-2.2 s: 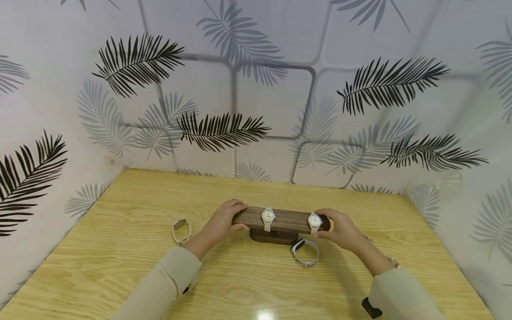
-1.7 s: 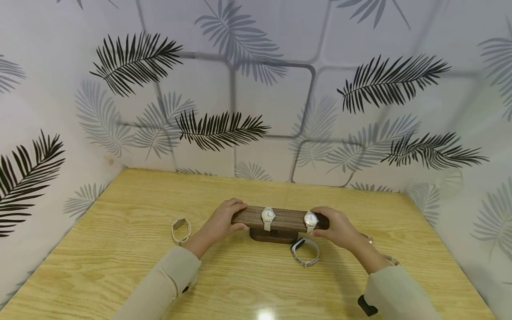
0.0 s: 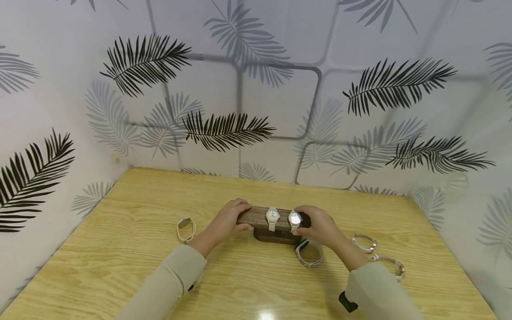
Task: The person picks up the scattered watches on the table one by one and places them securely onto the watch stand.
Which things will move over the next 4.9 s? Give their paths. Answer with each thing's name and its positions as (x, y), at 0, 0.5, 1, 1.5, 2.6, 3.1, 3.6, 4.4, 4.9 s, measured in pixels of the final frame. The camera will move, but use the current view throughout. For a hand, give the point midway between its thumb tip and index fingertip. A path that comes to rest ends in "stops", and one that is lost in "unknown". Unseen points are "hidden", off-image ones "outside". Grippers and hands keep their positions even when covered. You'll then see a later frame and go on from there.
white fitness band with black screen: (309, 253) (309, 253) (309, 253) (309, 253) (302, 250) (297, 254) (293, 254) (294, 252) (298, 245)
right hand: (292, 216) (287, 215) (286, 215) (292, 214) (301, 246) (295, 248) (289, 248) (290, 246) (293, 239)

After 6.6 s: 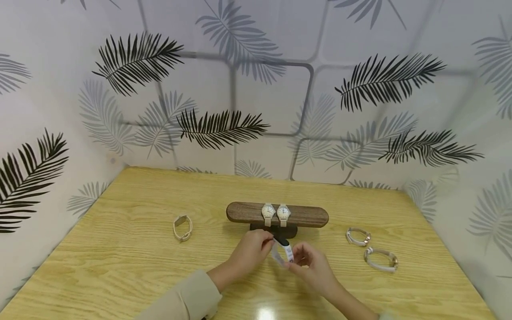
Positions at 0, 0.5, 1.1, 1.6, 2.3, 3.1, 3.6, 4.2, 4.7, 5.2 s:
white fitness band with black screen: (282, 250) (285, 253) (311, 238) (338, 225) (320, 215) (302, 215) (297, 216) stops
left hand: (274, 235) (283, 234) (266, 213) (254, 209) stops
right hand: (286, 252) (280, 244) (303, 233) (329, 222) (312, 212) (295, 212) (293, 213) (303, 212) (353, 224) (356, 232)

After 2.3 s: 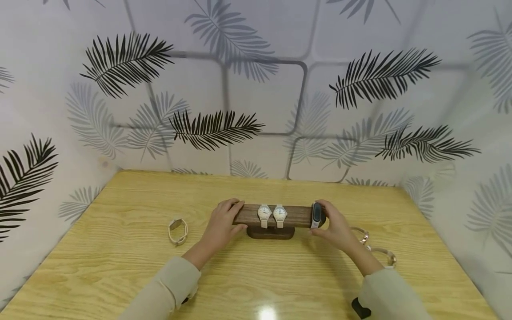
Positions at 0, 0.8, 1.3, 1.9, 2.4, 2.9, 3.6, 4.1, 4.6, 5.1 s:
white fitness band with black screen: (317, 215) (299, 215) (294, 216) stops
rose gold watch with white strap: (361, 235) (361, 235) (361, 235) (361, 235) (361, 235) (355, 235) (355, 234) (352, 231) (343, 232) (323, 239)
right hand: (309, 212) (292, 212) (289, 214) (299, 212) (351, 223) (354, 231) (354, 230) (348, 225) (340, 225) (320, 233)

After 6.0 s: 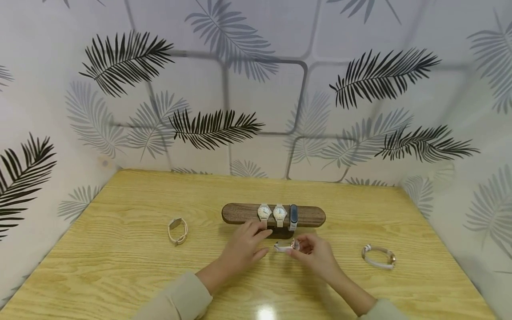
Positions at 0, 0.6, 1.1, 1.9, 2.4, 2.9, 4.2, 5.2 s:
rose gold watch with white strap: (286, 246) (281, 240) (279, 255) (277, 253) (271, 255) (233, 242) (222, 213) (228, 211)
left hand: (272, 233) (274, 236) (272, 238) (279, 245) (273, 248) (241, 236) (229, 209) (235, 207)
right hand: (289, 239) (285, 236) (282, 245) (279, 240) (280, 243) (309, 224) (306, 213) (306, 212)

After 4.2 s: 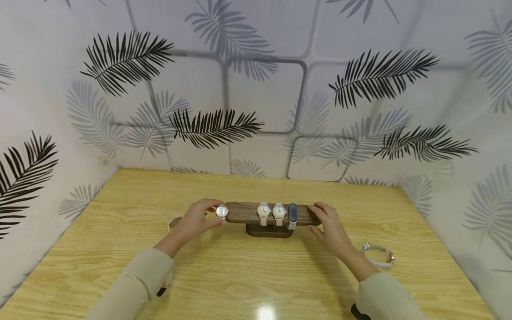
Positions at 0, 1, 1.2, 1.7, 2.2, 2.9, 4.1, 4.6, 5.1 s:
rose gold watch with white strap: (222, 212) (228, 210) (230, 211) (235, 212) (242, 213) (248, 213) stops
beige strap watch with white dial: (174, 225) (174, 225) (174, 225) (174, 225) (174, 225) (174, 225) (177, 229) (177, 229) (185, 233)
left hand: (229, 208) (235, 206) (237, 206) (241, 208) (247, 209) (253, 210) (182, 214) (182, 216) (186, 219)

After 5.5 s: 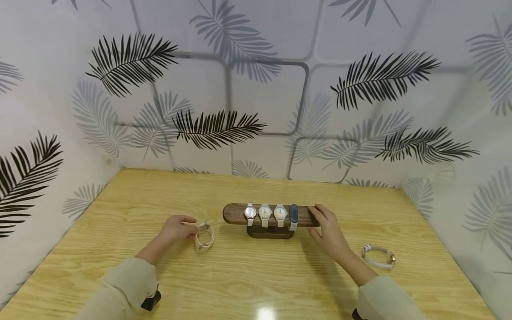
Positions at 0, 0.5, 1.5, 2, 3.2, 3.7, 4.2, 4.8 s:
beige strap watch with white dial: (205, 236) (229, 247) (268, 263) (268, 251) (292, 247) (305, 247) (320, 240) (331, 225)
left hand: (204, 221) (227, 230) (263, 243) (269, 241) (254, 237) (241, 229) (233, 214) (241, 207)
right hand: (305, 213) (305, 216) (273, 248) (273, 237) (289, 240) (300, 238) (314, 233) (325, 219)

